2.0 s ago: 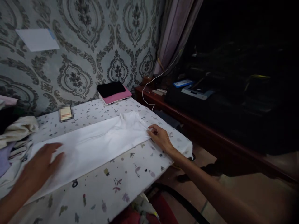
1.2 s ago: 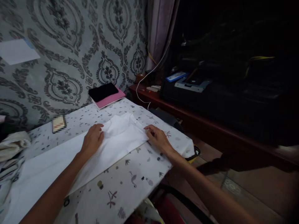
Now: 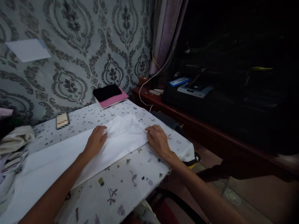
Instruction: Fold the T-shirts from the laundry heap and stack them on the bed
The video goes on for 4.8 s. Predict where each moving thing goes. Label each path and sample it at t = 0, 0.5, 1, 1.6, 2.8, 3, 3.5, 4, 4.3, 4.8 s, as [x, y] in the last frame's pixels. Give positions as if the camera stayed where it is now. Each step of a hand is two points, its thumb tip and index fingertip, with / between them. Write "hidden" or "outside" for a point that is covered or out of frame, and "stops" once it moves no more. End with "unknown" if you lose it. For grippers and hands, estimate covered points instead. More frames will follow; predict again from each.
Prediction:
plain white garment: [82, 156] [89, 153] [90, 151] [89, 155] [85, 154] stops
left hand: [106, 133]/[108, 129] [97, 129]/[98, 130] [104, 129]/[108, 128] [103, 134]/[104, 129] [119, 133]/[117, 124] [116, 141]/[114, 129] [61, 164]/[62, 152] [22, 181]/[26, 178] [16, 182]/[18, 181] [36, 176]/[37, 165]
right hand: [149, 132]/[143, 131] [124, 122]/[121, 123] [122, 118]/[121, 117] [122, 127]/[118, 128] [141, 134]/[139, 131] [115, 132]/[111, 128] [110, 134]/[109, 128] [70, 164]/[69, 158] [66, 167]/[64, 161] [68, 166]/[64, 161]

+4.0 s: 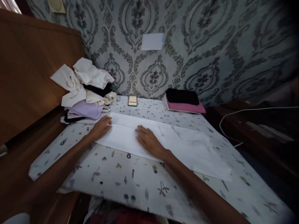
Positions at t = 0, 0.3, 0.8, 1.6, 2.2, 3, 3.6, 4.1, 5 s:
plain white garment: [156, 142] [156, 142] [156, 142] [156, 142] [156, 142] [149, 138] [150, 136] [169, 142] [176, 145]
left hand: [110, 126]/[111, 125] [108, 124]/[107, 124] [116, 128]/[117, 122] [123, 143]/[125, 133] [112, 130]/[116, 126] [114, 117]/[114, 114] [116, 111]/[116, 107] [153, 115]/[151, 114] [157, 121]/[156, 120]
right hand: [138, 137]/[135, 131] [133, 137]/[131, 131] [134, 137]/[131, 131] [121, 124]/[119, 122] [114, 121]/[113, 118] [92, 144]/[99, 136] [104, 130]/[106, 131] [151, 136]/[151, 134] [161, 142]/[157, 142]

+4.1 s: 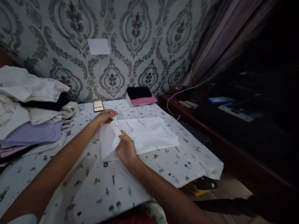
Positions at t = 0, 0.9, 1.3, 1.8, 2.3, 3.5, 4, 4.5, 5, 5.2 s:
plain white garment: [135, 136] [141, 135] [143, 136] [141, 135] [140, 136] [141, 136] [141, 136] [141, 137] [152, 137] [153, 136]
left hand: [118, 116]/[117, 115] [125, 120]/[124, 119] [126, 132]/[127, 125] [129, 154]/[132, 144] [130, 155]/[133, 145] [106, 122]/[108, 118] [108, 124]/[106, 119] [112, 131]/[108, 130] [146, 122]/[141, 118] [143, 133]/[144, 130]
right hand: [119, 137]/[119, 135] [130, 138]/[128, 139] [133, 146]/[129, 140] [125, 119]/[126, 119] [127, 118]/[126, 116] [126, 128]/[125, 122] [121, 134]/[121, 125] [124, 122]/[122, 118] [149, 115]/[138, 116] [140, 119]/[136, 117]

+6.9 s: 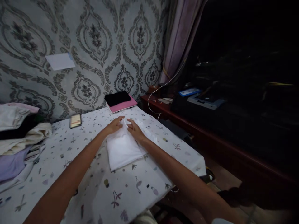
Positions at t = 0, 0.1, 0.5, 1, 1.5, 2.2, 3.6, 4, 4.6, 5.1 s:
plain white garment: [128, 146] [129, 146] [128, 143] [136, 143] [138, 141] [136, 143] [123, 125] [121, 98] [121, 100] [121, 101]

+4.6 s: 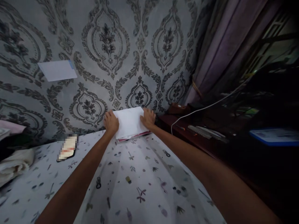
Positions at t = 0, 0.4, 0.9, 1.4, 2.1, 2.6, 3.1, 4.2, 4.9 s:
left hand: [118, 118]/[115, 110] [129, 123]/[128, 117] outside/[101, 200] outside outside unknown
right hand: [140, 116]/[140, 109] [129, 120]/[132, 114] [121, 141]/[118, 136] outside outside outside unknown

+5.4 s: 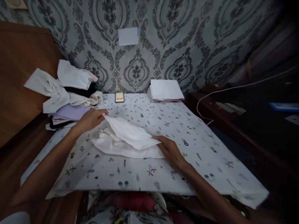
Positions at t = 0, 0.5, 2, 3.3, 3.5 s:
white T-shirt with small black logo: [127, 137] [133, 134] [130, 117] [133, 138] [132, 139]
left hand: [105, 117]/[108, 117] [119, 119]/[117, 114] unknown
right hand: [158, 142]/[152, 139] [160, 135]/[158, 138] [153, 98]/[152, 93] [170, 169]/[162, 166] [146, 141]/[140, 139]

